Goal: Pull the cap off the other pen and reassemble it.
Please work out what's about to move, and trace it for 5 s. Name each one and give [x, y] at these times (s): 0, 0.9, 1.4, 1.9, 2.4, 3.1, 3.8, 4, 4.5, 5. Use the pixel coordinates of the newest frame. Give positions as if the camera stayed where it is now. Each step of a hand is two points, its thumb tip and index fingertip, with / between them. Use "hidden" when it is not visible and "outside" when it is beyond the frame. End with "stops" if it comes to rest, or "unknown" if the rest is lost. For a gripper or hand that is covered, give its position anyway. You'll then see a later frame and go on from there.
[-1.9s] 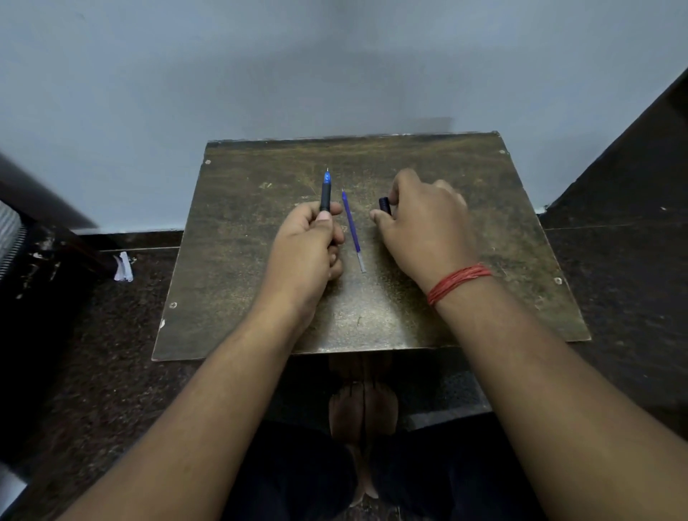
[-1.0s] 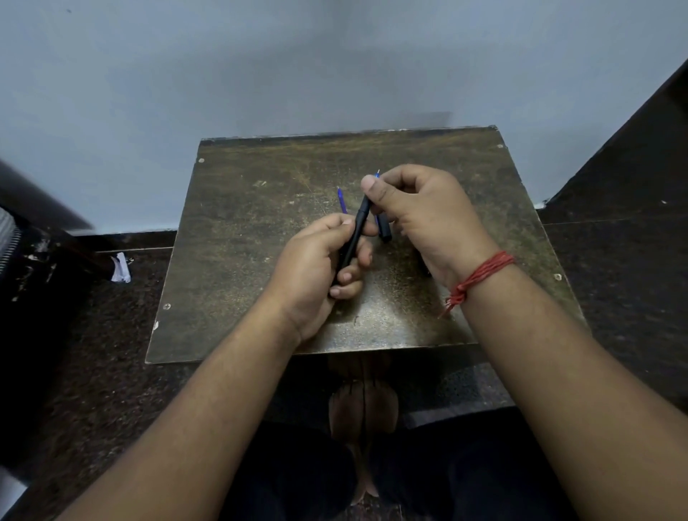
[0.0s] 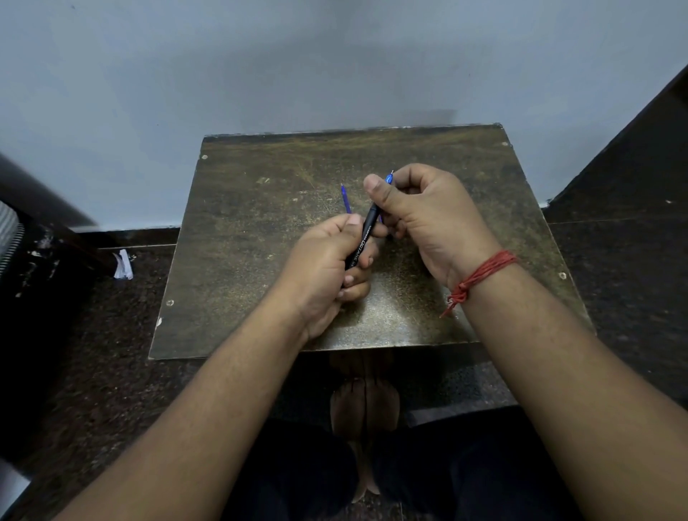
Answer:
black and blue pen grip tip: [382, 196] [377, 191] [377, 192] [378, 193] [377, 191] [378, 190] [377, 192] [379, 192] [381, 189] [393, 178]
right hand: [364, 180]/[384, 195] [369, 184]/[375, 186] [374, 185]/[380, 186] [374, 184]/[374, 185] [375, 184]/[381, 185] [388, 189]/[373, 178] [373, 177]/[382, 186] [382, 190]/[377, 179] [388, 189]/[376, 179] [394, 170]/[390, 167]

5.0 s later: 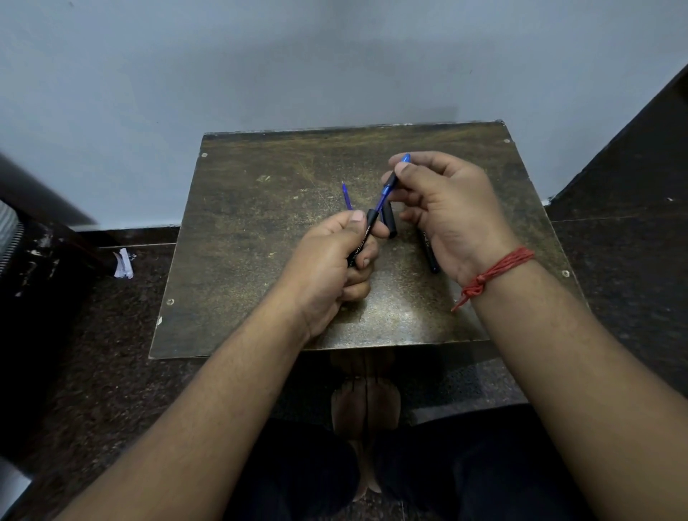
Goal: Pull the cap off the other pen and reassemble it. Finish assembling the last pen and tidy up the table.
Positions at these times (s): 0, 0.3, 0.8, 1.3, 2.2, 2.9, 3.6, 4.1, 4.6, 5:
black pen barrel: [361, 244] [364, 246] [339, 237] [338, 233] [357, 241] [353, 242] [349, 240] [317, 226] [309, 223] [307, 223]
black and blue pen grip tip: [396, 175] [426, 152] [400, 192] [390, 245] [411, 260] stops
blue ink refill: [380, 205] [390, 198] [351, 193] [349, 190] [376, 196] [460, 198] [440, 214] stops
left hand: [363, 215]/[382, 232] [367, 217]/[393, 224] [340, 202]/[366, 205] [338, 202]/[364, 204] [357, 208]/[383, 220] [357, 211]/[383, 224] [350, 208]/[377, 219] [314, 203]/[334, 207] [305, 201]/[323, 201] [302, 203]/[320, 205]
right hand: [396, 167]/[391, 165] [433, 145]/[433, 139] [392, 195]/[401, 194] [382, 246]/[402, 219] [374, 182]/[377, 201] [459, 164]/[460, 172] [442, 183]/[448, 185] [376, 190]/[383, 198] [357, 211]/[363, 214] [345, 197]/[357, 210]

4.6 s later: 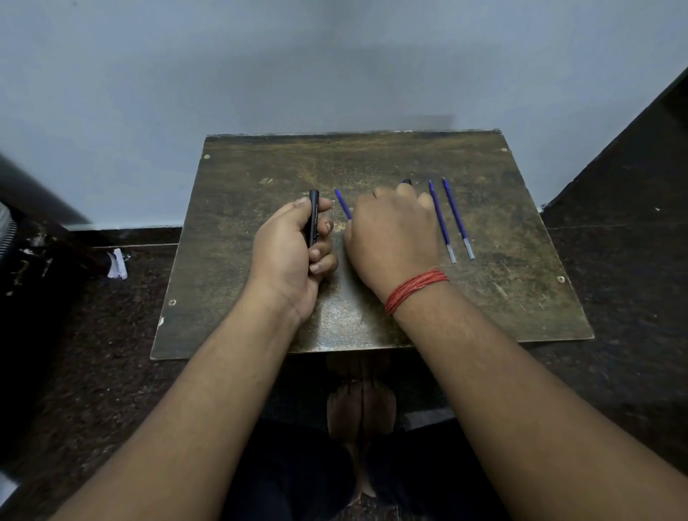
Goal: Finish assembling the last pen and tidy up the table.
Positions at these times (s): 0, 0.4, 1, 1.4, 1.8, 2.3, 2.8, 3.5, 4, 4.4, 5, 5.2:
black pen barrel: [313, 226] [310, 226] [328, 223] [354, 249] [356, 252] [357, 252] [354, 250] [356, 245] [349, 242] [351, 244] [367, 251] [366, 250]
black and blue pen grip tip: [413, 264] [413, 264] [413, 264] [413, 264] [413, 264] [413, 264] [413, 264] [413, 264] [409, 225] [406, 189] [423, 164] [415, 169]
blue ink refill: [349, 216] [344, 201] [381, 175] [420, 156] [409, 162] [403, 165] [370, 192] [370, 202] [357, 199] [361, 201] [390, 213] [389, 213]
left hand: [309, 204]/[328, 205] [306, 206]/[324, 209] [327, 202]/[343, 207] [353, 223]/[372, 227] [357, 223]/[376, 230] [359, 223]/[378, 230] [355, 220]/[376, 227] [356, 216]/[379, 227] [348, 212]/[369, 222] [350, 214]/[371, 224] [372, 225]/[388, 241] [372, 225]/[388, 241]
right hand: [359, 215]/[365, 218] [348, 201]/[360, 214] [380, 172]/[378, 159] [417, 158]/[417, 156] [407, 160]/[408, 161] [400, 165]/[402, 166] [385, 171]/[383, 188] [409, 138]/[394, 169] [402, 238]/[422, 246] [415, 164]/[409, 175] [441, 148]/[429, 151] [430, 149]/[418, 151]

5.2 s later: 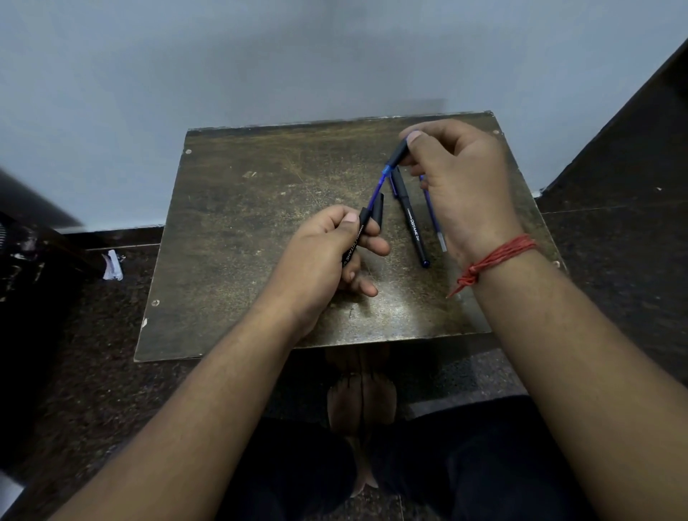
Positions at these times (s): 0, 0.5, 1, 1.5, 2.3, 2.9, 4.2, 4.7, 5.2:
black and blue pen grip tip: [398, 155] [369, 182] [363, 187] [368, 184] [359, 182] stops
left hand: [357, 216]/[374, 232] [350, 209]/[371, 226] [350, 208]/[369, 226] [352, 207]/[372, 225] [348, 209]/[368, 222] [351, 209]/[363, 221] [355, 208]/[361, 214] [356, 207]/[363, 214] [358, 207]/[389, 214]
right hand: [414, 133]/[401, 136] [379, 162]/[367, 167] [359, 163]/[369, 182] [350, 168]/[371, 183] [367, 170]/[359, 168] [359, 169]/[360, 173] [363, 168]/[356, 172] [359, 170]/[356, 177] [360, 166]/[347, 177]

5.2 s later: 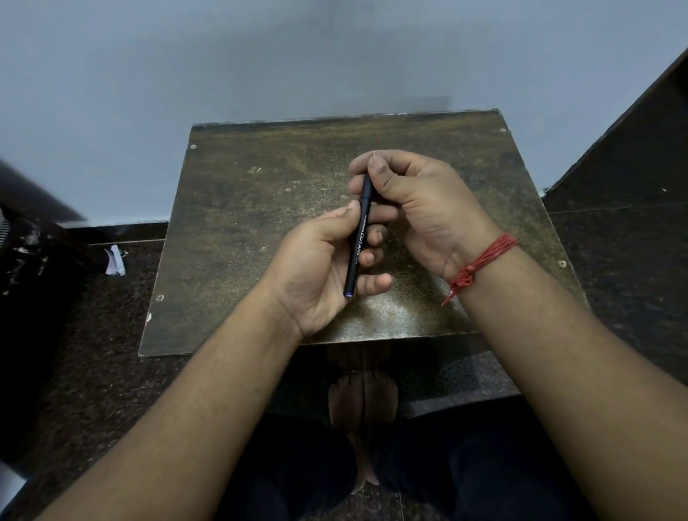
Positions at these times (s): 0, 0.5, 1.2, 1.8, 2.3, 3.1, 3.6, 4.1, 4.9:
black pen barrel: [356, 249] [355, 251] [327, 237] [356, 253] [355, 253] [367, 227] [401, 242] [396, 237] [321, 217]
black pen cap with blue clip: hidden hidden [363, 206] [411, 135] [380, 171] [375, 149] [388, 176] [389, 186] [315, 186]
black and blue pen grip tip: [369, 182] [368, 184] [331, 173] [376, 191] hidden hidden hidden hidden hidden
capped black pen: hidden hidden [421, 225] [421, 225] [421, 225] [421, 225] [421, 225] [421, 225] [323, 185]
left hand: [365, 203]/[396, 211] [366, 203]/[381, 220] [328, 194]/[354, 207] [368, 211]/[389, 230] [367, 209]/[387, 229] [371, 210]/[390, 225] [338, 198]/[341, 186] [342, 210]/[319, 165] [296, 197]/[264, 156]
right hand: [367, 163]/[353, 173] [361, 164]/[363, 180] [368, 206]/[371, 197] [405, 149]/[407, 121] [377, 160]/[377, 154] [370, 159]/[384, 136] [384, 176]/[399, 171] [406, 163]/[425, 162] [322, 208]/[330, 190]

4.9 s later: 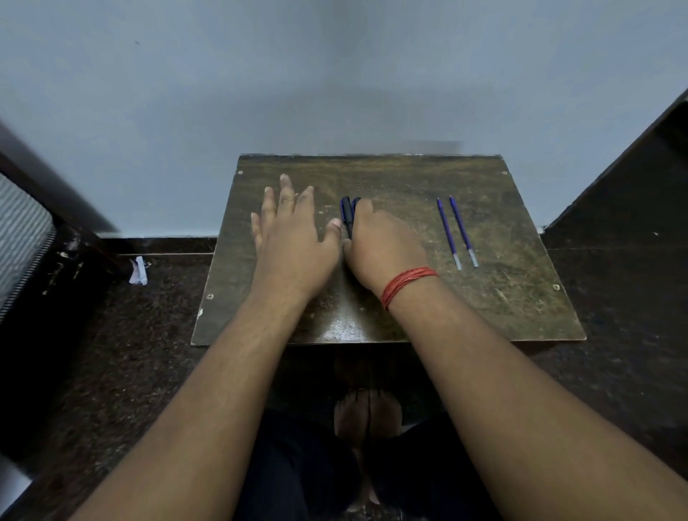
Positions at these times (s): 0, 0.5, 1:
black pen barrel: [350, 236] [355, 255] [355, 255]
blue ink refill: [448, 232] [448, 232] [410, 228]
blue ink refill: [463, 230] [463, 230] [417, 226]
capped black pen: [358, 209] [363, 241] [363, 241]
left hand: [332, 218]/[307, 183] [352, 226]/[331, 192] [353, 228]/[332, 194]
right hand: [351, 229]/[358, 214] [444, 223]/[473, 208] [423, 233]/[420, 228]

